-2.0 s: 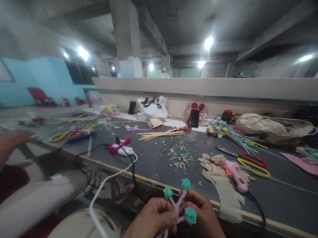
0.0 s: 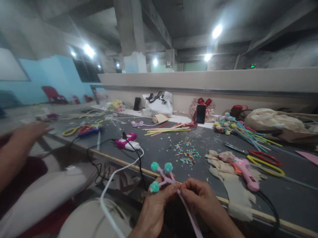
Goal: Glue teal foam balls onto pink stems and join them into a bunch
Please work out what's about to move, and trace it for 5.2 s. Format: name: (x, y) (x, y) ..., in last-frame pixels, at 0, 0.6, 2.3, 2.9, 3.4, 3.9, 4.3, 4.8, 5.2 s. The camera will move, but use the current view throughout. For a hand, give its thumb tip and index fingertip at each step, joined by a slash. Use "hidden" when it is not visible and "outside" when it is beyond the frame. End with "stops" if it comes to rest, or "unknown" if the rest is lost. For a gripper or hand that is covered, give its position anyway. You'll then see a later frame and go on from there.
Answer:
pink stem bunch with teal foam balls: (174, 184) (176, 186) (174, 184) (170, 183) (171, 186) (172, 186) (179, 196) (182, 191) (179, 190)
left hand: (175, 185)/(174, 178) (177, 186)/(176, 181) (181, 187)/(178, 186) (170, 185)/(165, 182) (176, 192)/(174, 185) (175, 195)/(175, 192) (181, 215)/(182, 215) (184, 206)/(184, 206) (181, 211)/(184, 204)
right hand: (181, 191)/(183, 198) (181, 193)/(184, 203) (183, 195)/(183, 202) (180, 204)/(179, 218) (185, 199)/(182, 207) (177, 205)/(181, 211) (181, 202)/(175, 197) (181, 192)/(179, 190) (179, 187)/(177, 188)

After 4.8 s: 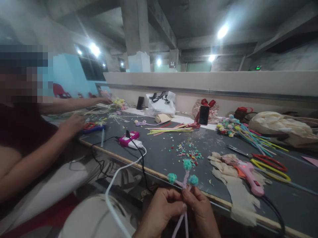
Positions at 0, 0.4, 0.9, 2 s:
pink stem bunch with teal foam balls: (184, 192) (182, 191) (180, 187) (183, 182)
left hand: (186, 206)/(186, 207) (183, 211)/(186, 205) (185, 197)/(185, 192) (186, 185)/(185, 184)
right hand: (184, 192)/(182, 190) (182, 187)/(179, 188) (190, 182)/(184, 181) (192, 183)/(192, 187)

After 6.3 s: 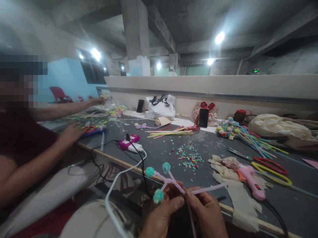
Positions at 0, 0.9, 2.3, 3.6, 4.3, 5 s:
pink stem bunch with teal foam balls: (176, 185) (172, 193) stops
left hand: (181, 198)/(179, 186) (180, 196)/(178, 198) (180, 197)/(178, 200) (179, 196)/(175, 197) (177, 197)/(174, 193) (179, 198)/(177, 196)
right hand: (185, 193)/(184, 197) (183, 198)/(181, 208) (182, 200)/(183, 210) (183, 199)/(186, 212) (196, 217)/(188, 204) (183, 199)/(186, 212)

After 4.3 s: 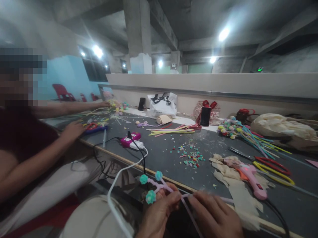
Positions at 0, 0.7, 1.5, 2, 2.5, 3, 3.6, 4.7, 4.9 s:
left hand: (178, 194)/(175, 190) (180, 195)/(178, 193) (178, 193)/(175, 192) (182, 197)/(178, 196) (181, 199)/(177, 199) (179, 192)/(175, 192) (183, 196)/(177, 195) (187, 199)/(179, 196) (186, 199)/(177, 198)
right hand: (197, 215)/(189, 201) (184, 196)/(187, 210) (193, 204)/(195, 217) (190, 207)/(184, 205) (186, 199)/(190, 207) (199, 211)/(193, 204) (188, 201)/(189, 207) (197, 209)/(191, 197) (192, 207)/(189, 209)

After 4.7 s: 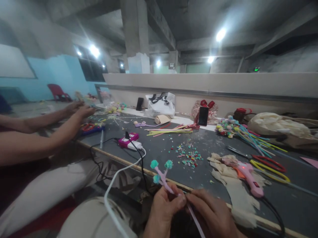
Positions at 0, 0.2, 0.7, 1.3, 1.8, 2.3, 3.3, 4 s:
pink stem bunch with teal foam balls: (171, 191) (170, 192) (169, 194) (167, 193) (167, 194) (167, 194) (166, 194) (165, 194)
left hand: (185, 198)/(178, 196) (184, 199)/(175, 197) (186, 203)/(176, 203) (184, 199)/(174, 197) (185, 202)/(175, 202) (183, 206)/(175, 200) (184, 199)/(174, 199) (182, 200)/(171, 197)
right hand: (195, 208)/(189, 196) (190, 206)/(187, 208) (184, 201)/(185, 218) (189, 207)/(188, 196) (186, 206)/(187, 224) (185, 204)/(186, 221) (186, 196)/(187, 212) (198, 213)/(193, 202)

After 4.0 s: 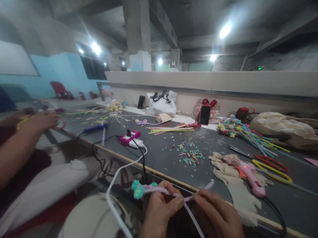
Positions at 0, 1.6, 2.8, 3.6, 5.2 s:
pink stem bunch with teal foam balls: (166, 192) (176, 190) (185, 184) (183, 182) (215, 151)
left hand: (183, 199)/(172, 196) (186, 215)/(186, 208) (190, 210)/(183, 208) (185, 186)/(183, 186) (221, 153)/(218, 160)
right hand: (199, 212)/(194, 201) (184, 198)/(178, 199) (182, 188)/(181, 195) (186, 185)/(187, 192) unknown

